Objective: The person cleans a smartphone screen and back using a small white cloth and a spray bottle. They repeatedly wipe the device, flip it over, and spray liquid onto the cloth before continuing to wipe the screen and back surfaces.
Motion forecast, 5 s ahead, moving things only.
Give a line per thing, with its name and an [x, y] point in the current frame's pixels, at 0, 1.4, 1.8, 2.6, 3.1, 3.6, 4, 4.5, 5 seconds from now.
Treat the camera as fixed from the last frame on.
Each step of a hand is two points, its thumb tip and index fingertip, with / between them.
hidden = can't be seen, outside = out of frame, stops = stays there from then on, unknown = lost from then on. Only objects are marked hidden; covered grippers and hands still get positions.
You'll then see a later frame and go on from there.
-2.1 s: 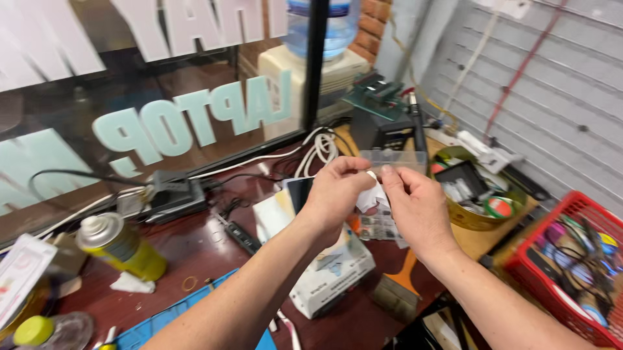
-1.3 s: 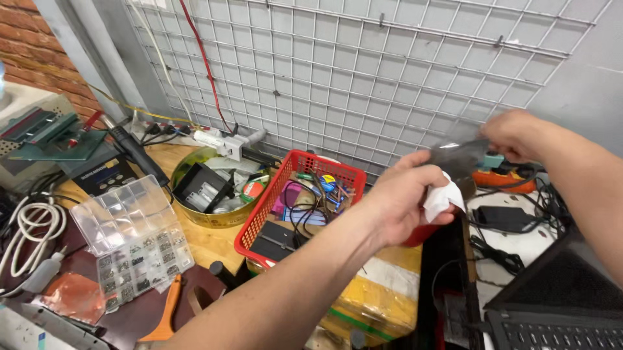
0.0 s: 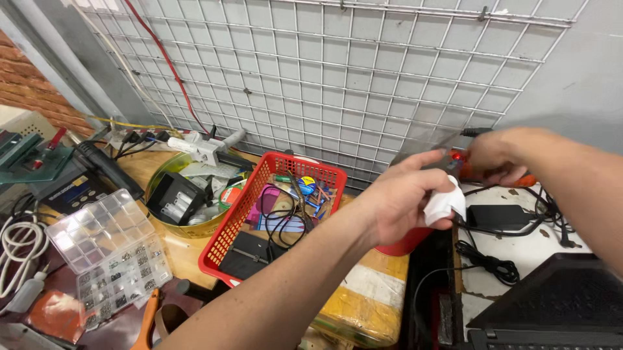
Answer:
small white cloth: [444, 203] outside outside outside outside outside outside outside outside
left hand: [449, 186]/[441, 156] outside outside outside outside outside outside outside outside
right hand: [472, 173]/[471, 173] outside/[4, 322] outside outside outside outside outside outside outside

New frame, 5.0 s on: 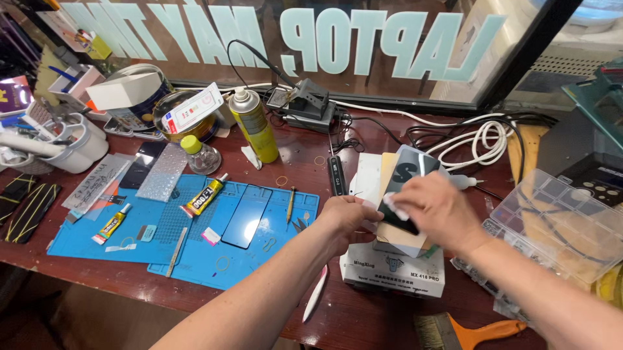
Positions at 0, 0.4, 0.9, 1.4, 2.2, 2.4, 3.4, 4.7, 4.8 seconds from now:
small white cloth: [395, 205] [401, 185] [402, 170] [377, 209] [385, 214] [406, 156] [413, 153] [379, 213] [403, 169]
black phone screen on translucent sheet: [407, 189] [396, 196] [399, 191] [402, 181] [400, 179] [397, 187] [399, 186] [402, 183] [397, 194]
left hand: [379, 216]/[371, 210] [368, 212]/[362, 207] [352, 187]/[368, 202] [349, 178]/[365, 199] [365, 187]/[370, 201] [371, 211]/[371, 207] [371, 211]/[373, 208] [347, 176]/[365, 200] [346, 178]/[365, 202]
right hand: [398, 197]/[397, 193] [403, 187]/[398, 185] [398, 179]/[395, 178] [386, 199]/[376, 195] [391, 211]/[384, 206] [405, 162]/[403, 159] [415, 152]/[415, 151] [382, 212]/[380, 209] [402, 173]/[400, 172]

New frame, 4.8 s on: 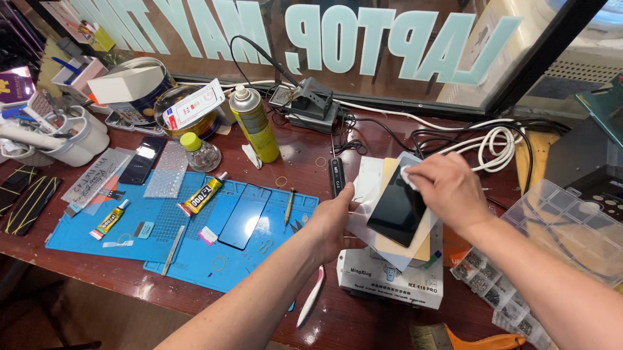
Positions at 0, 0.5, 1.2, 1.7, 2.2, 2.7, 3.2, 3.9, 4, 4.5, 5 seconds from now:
small white cloth: [408, 177] [412, 178] [393, 217] [400, 229] [421, 200] [427, 190] [401, 164] [389, 197] [410, 164] [406, 172] [408, 170]
left hand: [349, 183]/[368, 208] [362, 194]/[372, 210] [370, 214]/[372, 212] [369, 216]/[369, 211] [369, 218]/[371, 212] [369, 217]/[369, 213] [367, 209]/[367, 212] [355, 189]/[367, 208] stops
right hand: [407, 181]/[405, 179] [413, 178]/[410, 175] [400, 221]/[394, 214] [403, 229]/[399, 223] [423, 202]/[424, 199] [424, 192]/[426, 191] [401, 170]/[400, 168] [391, 200]/[388, 195] [408, 165]/[406, 163] [404, 173]/[401, 171] [406, 172]/[405, 169]

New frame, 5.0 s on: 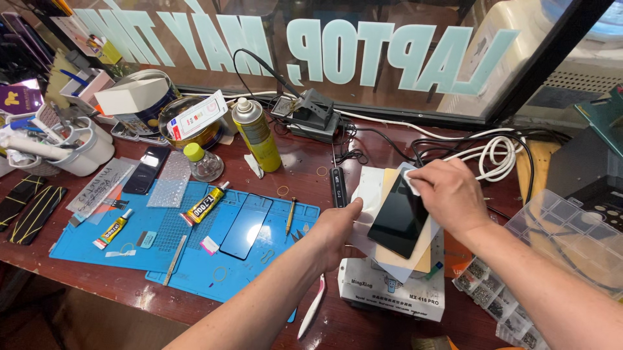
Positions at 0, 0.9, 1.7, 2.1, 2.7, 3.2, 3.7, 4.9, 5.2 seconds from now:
small white cloth: [411, 181] [402, 185] [403, 180] [397, 198] [401, 178] [395, 224] [380, 236] [394, 198] [429, 216]
left hand: [359, 200]/[373, 218] [372, 220]/[374, 223] [363, 196]/[373, 217] [362, 198]/[373, 220] [373, 215]/[375, 221] [371, 213]/[375, 220] [361, 202]/[371, 221] [363, 204]/[372, 220] [366, 215]/[366, 216]
right hand: [409, 183]/[408, 180] [401, 189]/[398, 185] [401, 185]/[399, 182] [396, 197]/[395, 196] [401, 177]/[401, 174] [402, 221]/[400, 218] [387, 244]/[382, 235] [392, 197]/[392, 195] [430, 218]/[430, 219]

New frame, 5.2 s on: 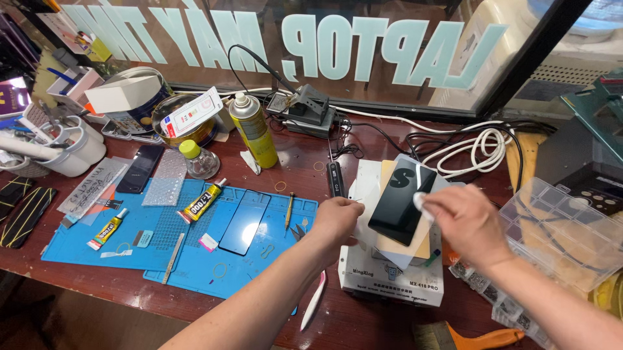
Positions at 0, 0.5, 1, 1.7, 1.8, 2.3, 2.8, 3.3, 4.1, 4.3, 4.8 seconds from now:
small white cloth: [422, 204] [473, 191] [459, 197] [451, 147] [457, 153] [425, 166] [465, 175] [410, 197] [484, 195] [483, 197] [470, 196]
left hand: [362, 206]/[361, 208] [369, 226]/[367, 225] [357, 210]/[358, 209] [358, 218]/[364, 219] [357, 216]/[364, 215] [359, 213]/[364, 215] [359, 217]/[365, 212] [371, 226]/[373, 218] [363, 221]/[375, 214] stops
right hand: [423, 206]/[423, 207] [480, 186]/[470, 176] [461, 191]/[456, 179] [447, 140]/[449, 134] [455, 146]/[457, 139] [427, 162]/[427, 158] [469, 165]/[462, 166] [415, 194]/[415, 191] [487, 187]/[483, 181] [485, 187]/[482, 182] [471, 188]/[468, 180]

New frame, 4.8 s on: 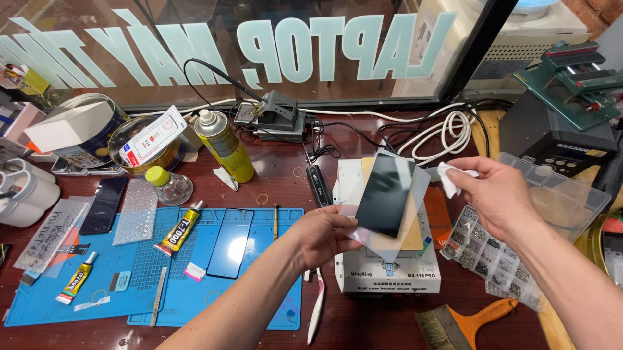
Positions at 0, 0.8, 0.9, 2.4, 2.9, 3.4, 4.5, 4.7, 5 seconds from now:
small white cloth: [451, 179] [374, 225] [366, 223] [270, 137] [197, 103] [194, 109] [384, 212] [370, 221] [383, 226]
black phone screen on translucent sheet: [386, 193] [385, 191] [390, 187] [379, 172] [379, 172] [379, 172] [379, 172] [385, 188] [384, 194]
left hand: [354, 220]/[361, 213] [341, 195]/[358, 208] [342, 194]/[360, 208] [253, 175]/[259, 177] [198, 164]/[207, 165] [204, 166]/[212, 170] [348, 220]/[351, 216] [345, 214]/[348, 216] [341, 212]/[350, 216]
right hand: [450, 172]/[446, 164] [374, 222]/[373, 221] [366, 220]/[366, 217] [264, 131]/[263, 124] [196, 106]/[192, 100] [197, 111]/[191, 105] [386, 207]/[377, 202] [372, 218]/[364, 213] [383, 227]/[374, 220]

